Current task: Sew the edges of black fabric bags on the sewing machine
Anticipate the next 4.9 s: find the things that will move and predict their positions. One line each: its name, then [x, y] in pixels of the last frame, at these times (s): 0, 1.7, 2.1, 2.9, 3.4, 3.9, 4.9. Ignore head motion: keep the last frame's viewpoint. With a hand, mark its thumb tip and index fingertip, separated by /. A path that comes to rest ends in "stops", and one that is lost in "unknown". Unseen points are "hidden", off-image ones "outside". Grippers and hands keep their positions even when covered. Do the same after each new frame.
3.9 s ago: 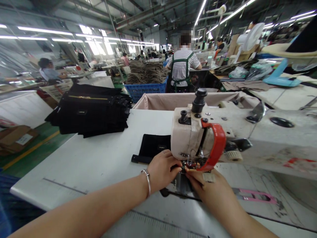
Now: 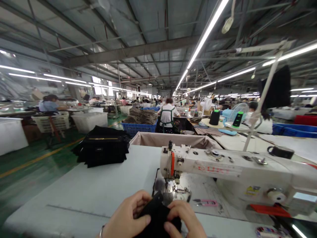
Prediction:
black fabric bag: [157, 218] outside [144, 194] [147, 192] stops
left hand: [151, 221]/[155, 209] [144, 222]/[147, 221] [164, 181]/[162, 176] [164, 196]/[168, 195] [165, 195]/[170, 193] [164, 195]/[170, 192] [164, 209]/[170, 200]

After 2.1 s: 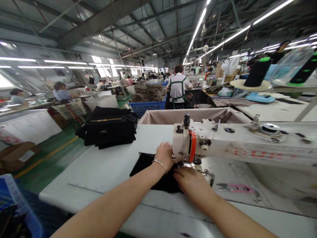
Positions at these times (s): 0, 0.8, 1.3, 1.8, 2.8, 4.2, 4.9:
black fabric bag: [158, 175] [160, 174] [160, 175] [160, 175] [161, 175] [163, 165] [162, 164]
left hand: [178, 161]/[176, 155] [180, 178]/[184, 176] [181, 178]/[186, 176] [180, 178]/[186, 174] [180, 192]/[188, 183] [183, 185]/[187, 185] [181, 183]/[185, 183]
right hand: [180, 179]/[175, 179] [188, 185]/[181, 181] [191, 184]/[181, 181] [197, 187]/[186, 186] [191, 201]/[186, 203] [195, 191]/[187, 192] [194, 190]/[184, 184]

